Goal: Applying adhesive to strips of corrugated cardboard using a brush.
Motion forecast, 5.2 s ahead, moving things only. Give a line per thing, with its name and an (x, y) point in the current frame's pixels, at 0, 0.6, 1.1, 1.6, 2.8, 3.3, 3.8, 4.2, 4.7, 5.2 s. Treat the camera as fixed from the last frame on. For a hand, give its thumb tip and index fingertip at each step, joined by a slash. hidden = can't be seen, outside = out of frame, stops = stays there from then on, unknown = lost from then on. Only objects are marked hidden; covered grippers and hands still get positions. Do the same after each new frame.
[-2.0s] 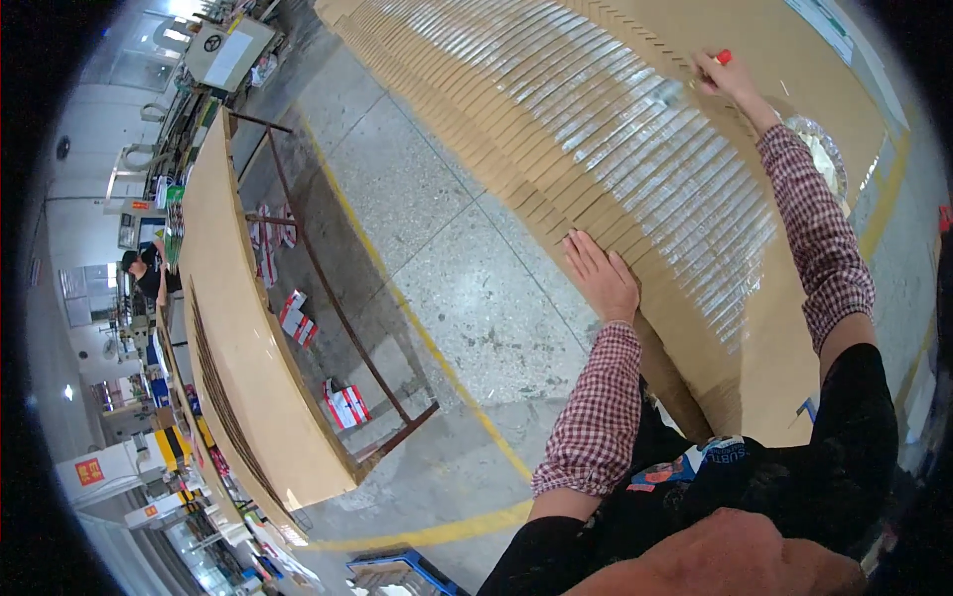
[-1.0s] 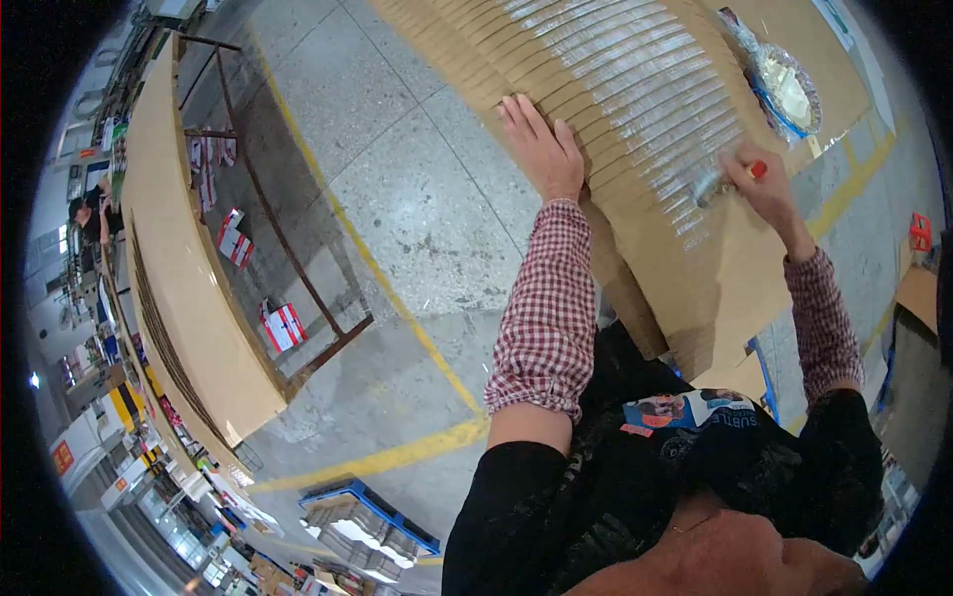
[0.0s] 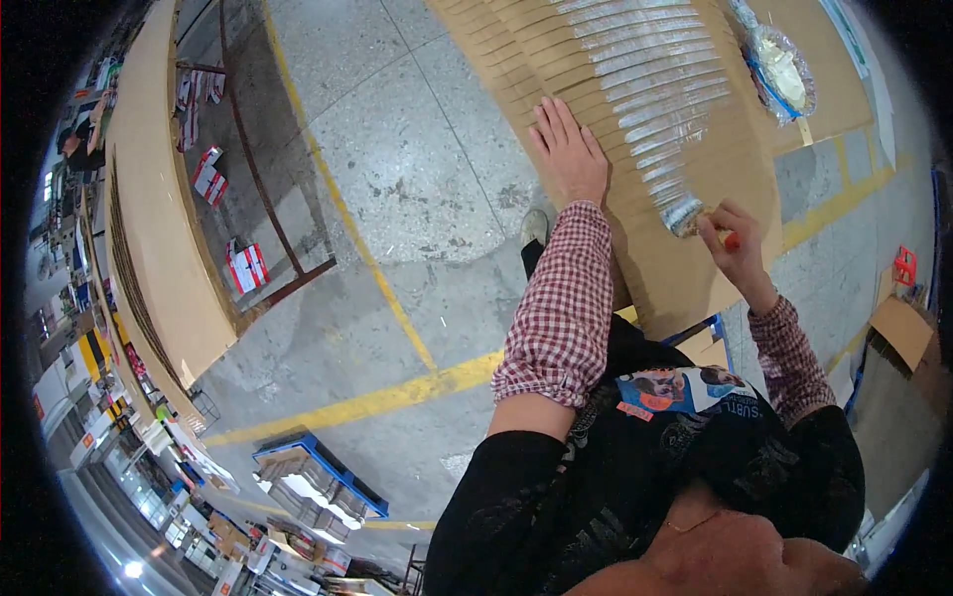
red-tipped glue brush: (700, 225) (665, 52) (654, 28) (738, 96) (828, 83) (828, 95) (748, 174) (753, 193) (737, 207) (727, 257)
left hand: (585, 129)/(555, 100) (584, 130)/(555, 102) (586, 130)/(558, 101) (578, 128)/(551, 101) (572, 127)/(546, 101) (580, 125)/(554, 97) (618, 186)/(589, 158) (611, 187)/(585, 162) stops
right hand: (702, 217)/(704, 217) (677, 44)/(679, 56) (639, 11)/(654, 22) (746, 83)/(742, 100) (830, 68)/(827, 72) (841, 87)/(834, 87) (759, 186)/(760, 180) (760, 198)/(763, 194) (741, 213)/(745, 204) (728, 266)/(735, 257)

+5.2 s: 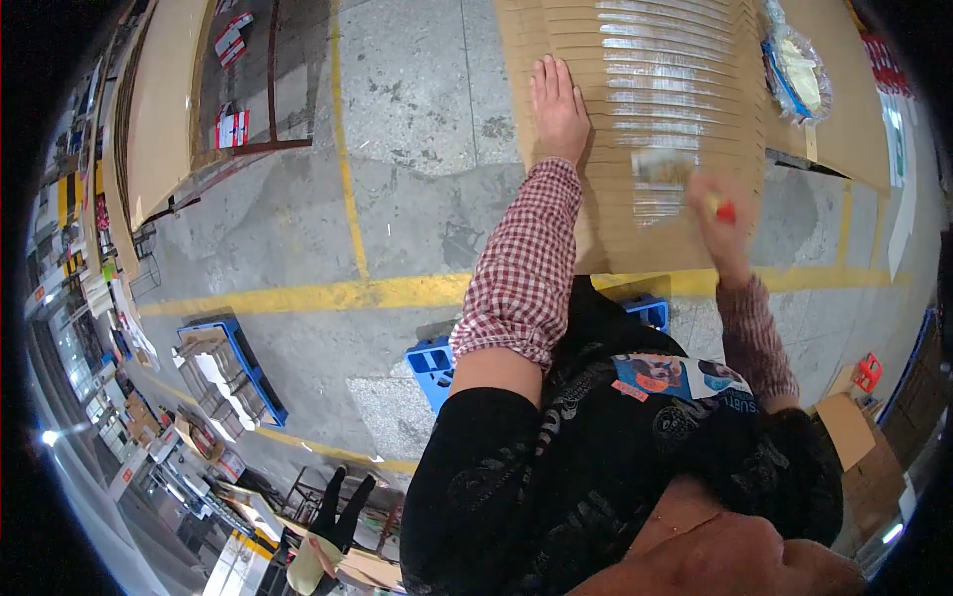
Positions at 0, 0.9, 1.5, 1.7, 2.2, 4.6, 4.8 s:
red-tipped glue brush: (685, 182) (704, 200) (753, 132) (757, 55) (807, 113) (760, 17) (749, 48)
left hand: (575, 89)/(558, 61) (571, 105)/(555, 71) (561, 104)/(549, 73) (570, 104)/(559, 74) (561, 128)/(530, 98) (575, 235)/(588, 252) (576, 240)/(589, 254)
right hand: (684, 192)/(695, 186) (711, 201)/(717, 196) (765, 115)/(766, 122) (773, 48)/(770, 57) (847, 136)/(831, 119) (771, 19)/(770, 20) (758, 45)/(757, 48)

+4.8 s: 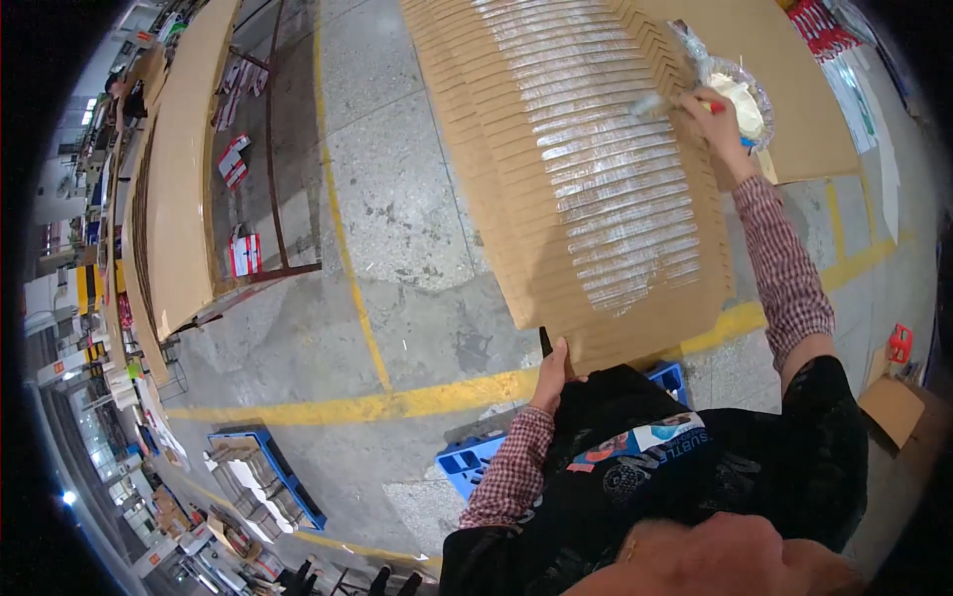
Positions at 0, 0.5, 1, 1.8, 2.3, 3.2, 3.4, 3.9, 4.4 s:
red-tipped glue brush: (675, 106) (682, 104) (670, 133) (626, 302) (629, 347) (687, 320) (697, 257) (791, 123) (755, 97)
left hand: (562, 338)/(579, 347) (562, 336)/(586, 349) (560, 332)/(580, 336) (562, 326)/(586, 333) (564, 321)/(579, 322) (553, 321)/(572, 326) (553, 321)/(569, 327) (553, 327)/(567, 330) (547, 334)/(566, 338)
right hand: (682, 99)/(683, 102) (692, 87)/(688, 92) (659, 124)/(663, 126) (629, 304)/(640, 303) (629, 347)/(637, 342) (689, 303)/(692, 299) (702, 258)/(708, 255) (800, 119)/(800, 117) (760, 79)/(760, 87)

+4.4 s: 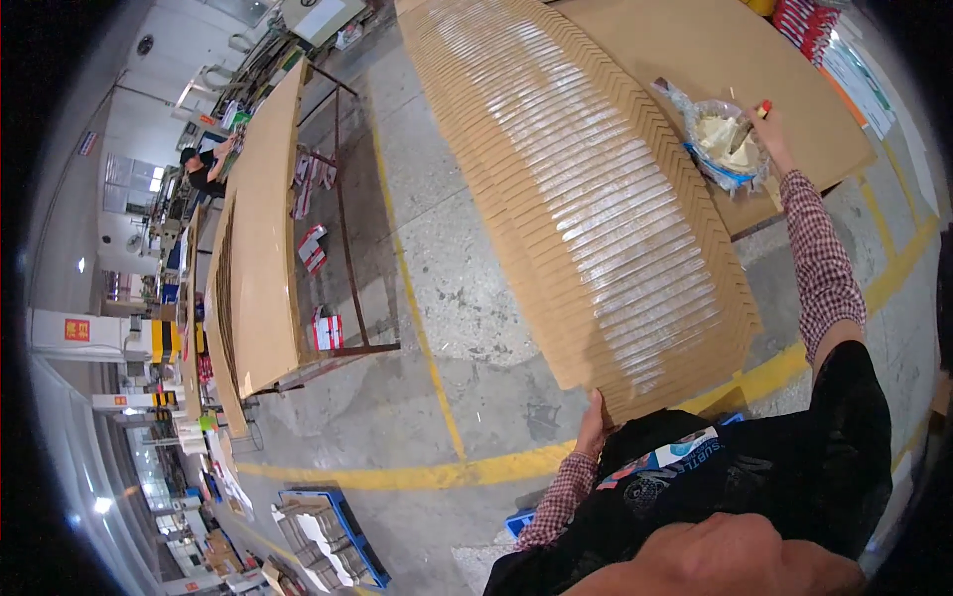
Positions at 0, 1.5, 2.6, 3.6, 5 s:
red-tipped glue brush: (748, 127) (684, 350) (668, 420) (710, 322) (766, 320)
left hand: (593, 390)/(614, 394) (607, 376)/(623, 381) (609, 376)/(623, 379) (607, 378)/(622, 383) (606, 386)/(622, 396)
right hand: (746, 107)/(751, 115) (690, 352)/(696, 353) (666, 416)/(669, 415) (721, 324)/(724, 323) (795, 322)/(786, 315)

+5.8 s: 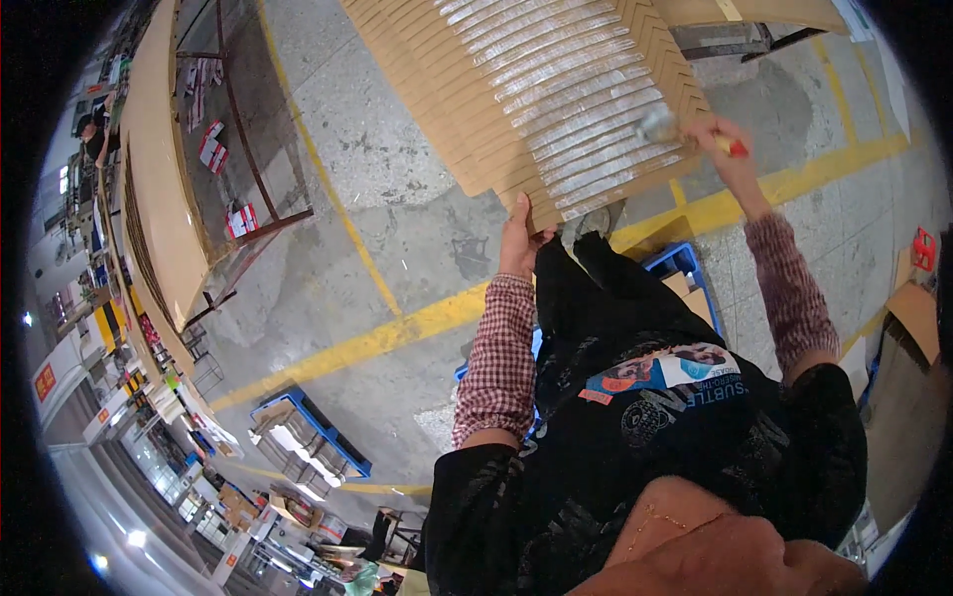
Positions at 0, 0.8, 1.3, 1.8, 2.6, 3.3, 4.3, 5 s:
red-tipped glue brush: (691, 134) (682, 179) (658, 232) (654, 99) (692, 112) (577, 154) (662, 219) (718, 202)
right hand: (698, 133)/(693, 132) (694, 188)/(690, 185) (660, 228)/(661, 230) (667, 101)/(672, 99) (704, 108)/(707, 109) (576, 158)/(583, 151) (673, 226)/(677, 227) (730, 205)/(734, 208)

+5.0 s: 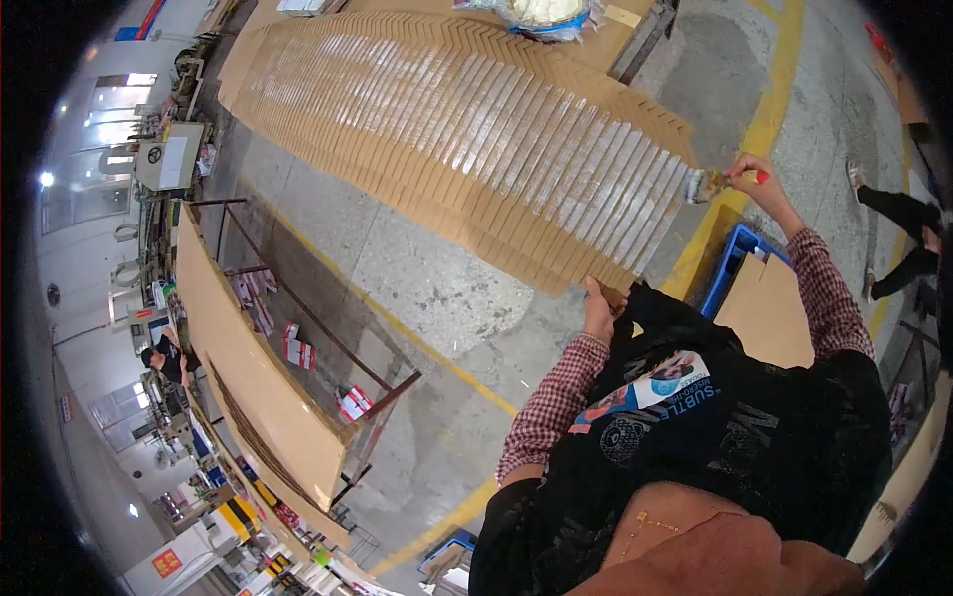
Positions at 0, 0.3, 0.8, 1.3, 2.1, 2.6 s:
red-tipped glue brush: (724, 182) (718, 181) (708, 184) (660, 140) (629, 109) (423, 57)
left hand: (589, 274)/(615, 282) (586, 276)/(612, 286) (582, 278)/(607, 287) (534, 353)/(552, 351) (413, 332)/(426, 330) (389, 252)/(393, 252)
right hand: (733, 176)/(737, 176) (731, 182)/(737, 182) (715, 185)/(722, 184) (665, 127)/(672, 126) (655, 97)/(653, 97) (432, 38)/(434, 41)

